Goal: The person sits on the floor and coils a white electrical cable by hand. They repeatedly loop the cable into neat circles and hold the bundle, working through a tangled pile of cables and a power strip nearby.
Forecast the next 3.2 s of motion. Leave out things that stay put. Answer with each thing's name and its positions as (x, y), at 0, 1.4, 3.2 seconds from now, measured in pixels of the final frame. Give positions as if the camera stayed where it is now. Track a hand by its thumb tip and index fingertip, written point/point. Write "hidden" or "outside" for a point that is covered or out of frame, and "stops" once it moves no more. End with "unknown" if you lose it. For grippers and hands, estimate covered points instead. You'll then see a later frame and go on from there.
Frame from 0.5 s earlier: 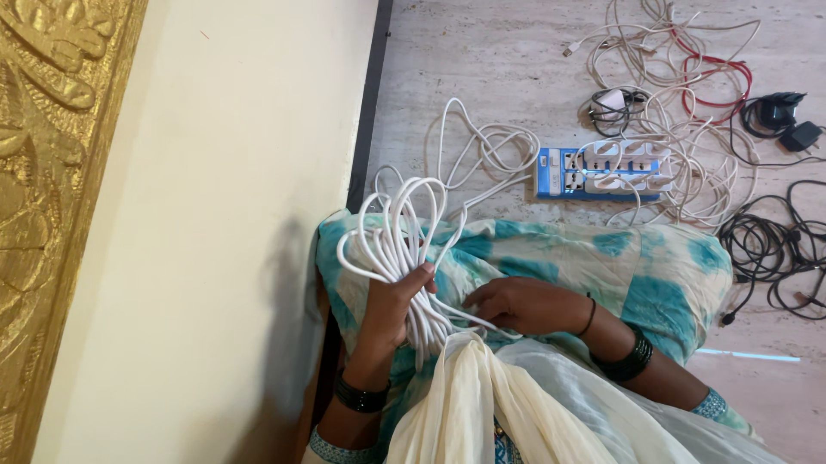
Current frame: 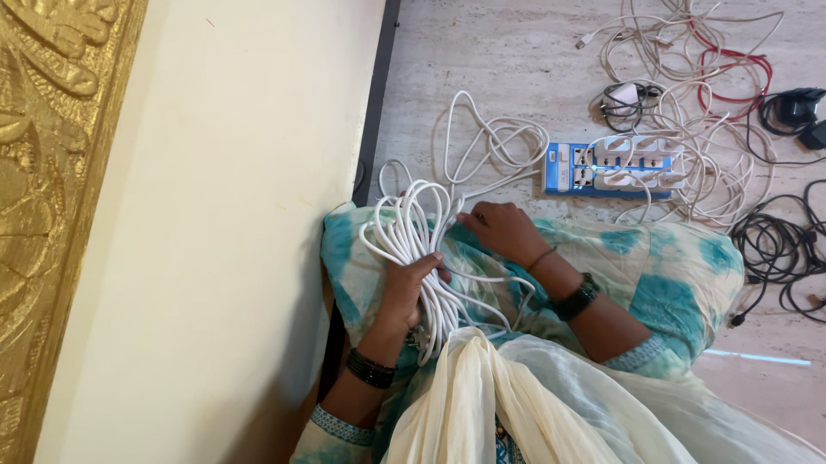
white electrical cable: (419, 264) (412, 276) (255, 218)
left hand: (438, 256)/(432, 245) (426, 296)/(440, 271) (278, 235)/(265, 177)
right hand: (461, 223)/(472, 227) (473, 130)/(501, 78) unknown

